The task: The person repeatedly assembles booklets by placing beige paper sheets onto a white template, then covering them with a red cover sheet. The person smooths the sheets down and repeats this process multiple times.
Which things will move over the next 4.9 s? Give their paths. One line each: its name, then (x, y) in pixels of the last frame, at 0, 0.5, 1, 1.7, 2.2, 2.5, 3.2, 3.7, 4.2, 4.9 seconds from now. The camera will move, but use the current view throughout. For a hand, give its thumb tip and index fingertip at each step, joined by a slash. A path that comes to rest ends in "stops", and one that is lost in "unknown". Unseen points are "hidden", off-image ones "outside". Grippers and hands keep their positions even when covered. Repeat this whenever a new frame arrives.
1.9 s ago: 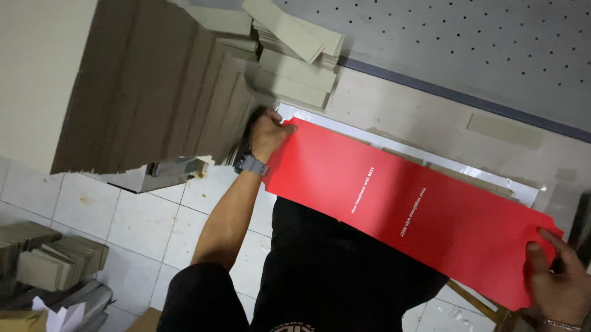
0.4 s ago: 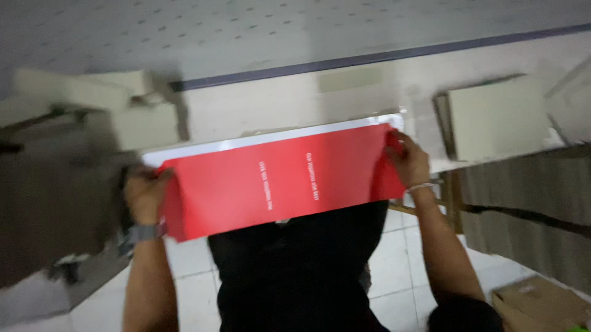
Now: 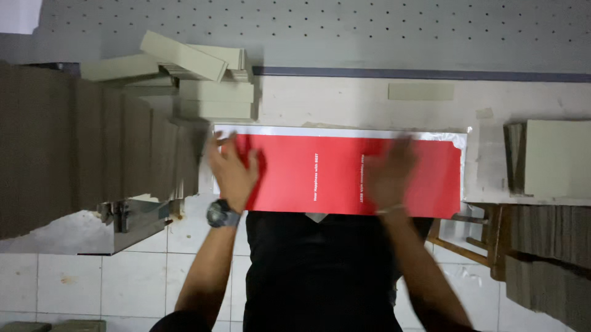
red cover sheet with white back: (340, 176) (338, 176) (338, 176) (338, 176) (338, 176) (338, 179) (399, 11) outside stops
narrow beige cardboard strip: (420, 91) (420, 91) (420, 91) (420, 91) (420, 91) (420, 91) (420, 91) (413, 94) (405, 98) (383, 180)
narrow beige cardboard strip: (183, 55) (183, 55) (183, 55) (183, 55) (183, 55) (183, 55) (183, 55) (183, 55) (183, 55) (206, 58)
left hand: (255, 150)/(233, 132) (284, 162)/(273, 137) (283, 163)/(273, 137) (283, 162)/(272, 136) (285, 203)/(278, 164) (250, 203)/(268, 184) outside (328, 78)/(328, 64) (225, 118)/(209, 108) (189, 60)/(195, 58)
right hand: (371, 160)/(390, 139) (284, 175)/(297, 146) (393, 167)/(424, 145) (310, 171)/(331, 142) (413, 197)/(442, 166) (439, 213)/(434, 192) outside (417, 98)/(421, 82) (422, 108)/(423, 105) (390, 184)/(391, 178)

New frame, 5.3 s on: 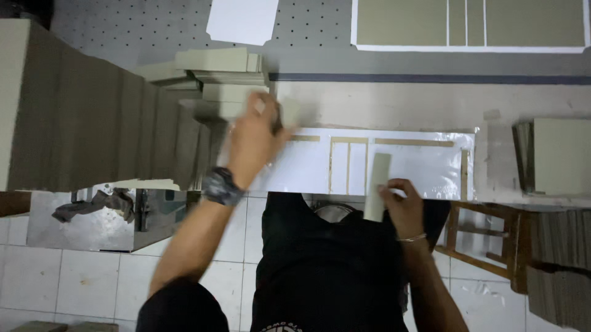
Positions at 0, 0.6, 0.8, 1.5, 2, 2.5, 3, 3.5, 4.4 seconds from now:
narrow beige cardboard strip: (377, 187) (358, 183) (359, 182) (360, 172) (363, 160) stops
narrow beige cardboard strip: (288, 115) (339, 175) (340, 173) (343, 170) (346, 159) stops
beige cardboard panel: hidden hidden hidden hidden outside outside (529, 159) (287, 153) (281, 166)
beige cardboard panel: hidden hidden hidden hidden hidden hidden (581, 166) (426, 180) (414, 173)
left hand: (296, 131)/(276, 109) (347, 185)/(329, 153) (340, 214)/(340, 167) (340, 205)/(345, 161) (471, 176)/(495, 152) outside (561, 117)/(554, 105) (261, 172)/(259, 174) (268, 191)/(265, 197)
right hand: (381, 185)/(388, 183) (359, 184)/(372, 174) (353, 186)/(359, 164) (354, 167)/(359, 147) (560, 204)/outside outside (545, 196)/(547, 198) (434, 198)/(437, 198) (418, 204)/(417, 214)

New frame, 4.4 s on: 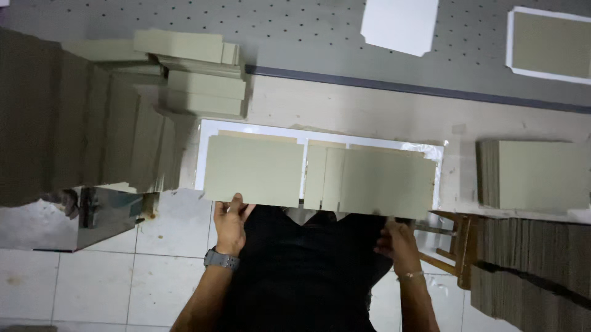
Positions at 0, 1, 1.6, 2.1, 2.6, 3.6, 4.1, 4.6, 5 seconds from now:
red cover sheet with white back: (399, 25) (399, 25) (399, 25) outside outside (416, 146) (449, 171) (368, 162) (329, 185)
beige cardboard panel: (387, 184) (397, 176) (397, 176) (397, 176) (397, 176) (397, 176) (397, 176) (397, 176) hidden
left hand: (239, 195)/(234, 202) (240, 188)/(242, 196) (204, 216)/(194, 220) unknown
right hand: (389, 216)/(386, 225) (328, 144)/(341, 121) (432, 45)/(437, 11) (458, 43)/(463, 11) outside (438, 227)/(428, 212) unknown

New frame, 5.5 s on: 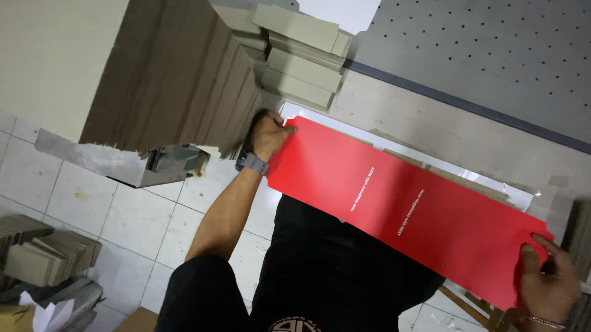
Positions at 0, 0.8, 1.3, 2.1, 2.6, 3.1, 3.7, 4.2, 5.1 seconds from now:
red cover sheet with white back: (395, 206) (387, 193) (389, 193) (395, 192) (395, 192) (395, 192) (395, 192) (398, 195) outside
left hand: (295, 130)/(282, 126) (295, 131)/(279, 126) (294, 130)/(279, 124) (344, 149)/(341, 125) (348, 155)/(344, 126) (348, 154)/(344, 126) (342, 161)/(342, 133) (290, 186)/(310, 166) unknown
right hand: (529, 249)/(537, 238) (502, 223)/(516, 214) (504, 220)/(519, 211) (345, 168)/(368, 147) (475, 207)/(513, 195) (370, 172)/(396, 154) (383, 185)/(414, 165) (483, 240)/(482, 224) outside

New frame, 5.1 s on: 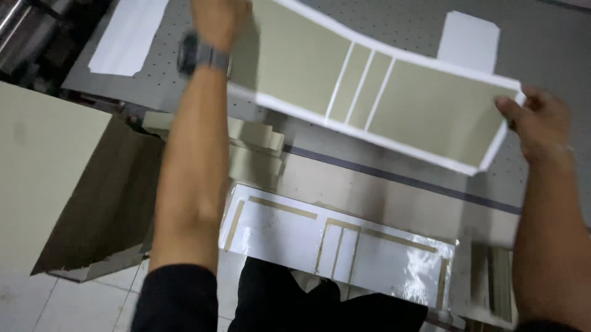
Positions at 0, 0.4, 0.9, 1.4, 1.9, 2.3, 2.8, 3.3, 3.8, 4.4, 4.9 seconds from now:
red cover sheet with white back: (365, 88) (468, 121) stops
stack of beige cardboard strips: (253, 172) (251, 175) (248, 178) (251, 180) (291, 188) (387, 195) stops
narrow beige cardboard strip: hidden hidden hidden hidden hidden hidden (388, 180) (333, 247) (328, 258) (331, 257) (336, 253)
right hand: (503, 97)/(518, 93) (357, 152)/(370, 149) (260, 182)/(275, 186) (260, 184)/(273, 189) (310, 192)/(319, 195) (405, 202)/(419, 194) (404, 202)/(412, 190) (348, 278)/(349, 283) (343, 284)/(342, 294) (343, 270)/(352, 251) (425, 302)/(450, 292)

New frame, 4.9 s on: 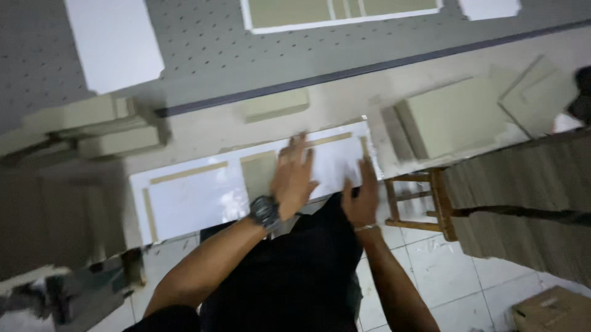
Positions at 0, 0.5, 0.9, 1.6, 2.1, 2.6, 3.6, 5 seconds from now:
cover sheet with white back: (113, 44) (113, 44) (113, 44) (113, 44) (113, 44) (113, 44) (113, 44) (231, 11)
beige cardboard panel: (452, 115) (452, 115) (458, 106) (257, 170) (201, 208) (211, 204) (208, 206) (167, 303)
beige cardboard panel: hidden hidden hidden (350, 201) (325, 186) (309, 183) (289, 214) (289, 214)
left hand: (318, 184)/(311, 149) (440, 160)/(438, 129) (454, 140)/(471, 122) (214, 158)/(214, 155) (182, 244)/(178, 242) (193, 239)/(190, 237) (186, 233)/(183, 242) (277, 86)/(277, 64)
right hand: (348, 178)/(361, 157) (468, 169)/(494, 152) (471, 137)/(472, 123) (363, 188)/(371, 179) (342, 185)/(349, 182) (344, 192)/(338, 211) (239, 204)/(240, 174) (344, 45)/(326, 52)

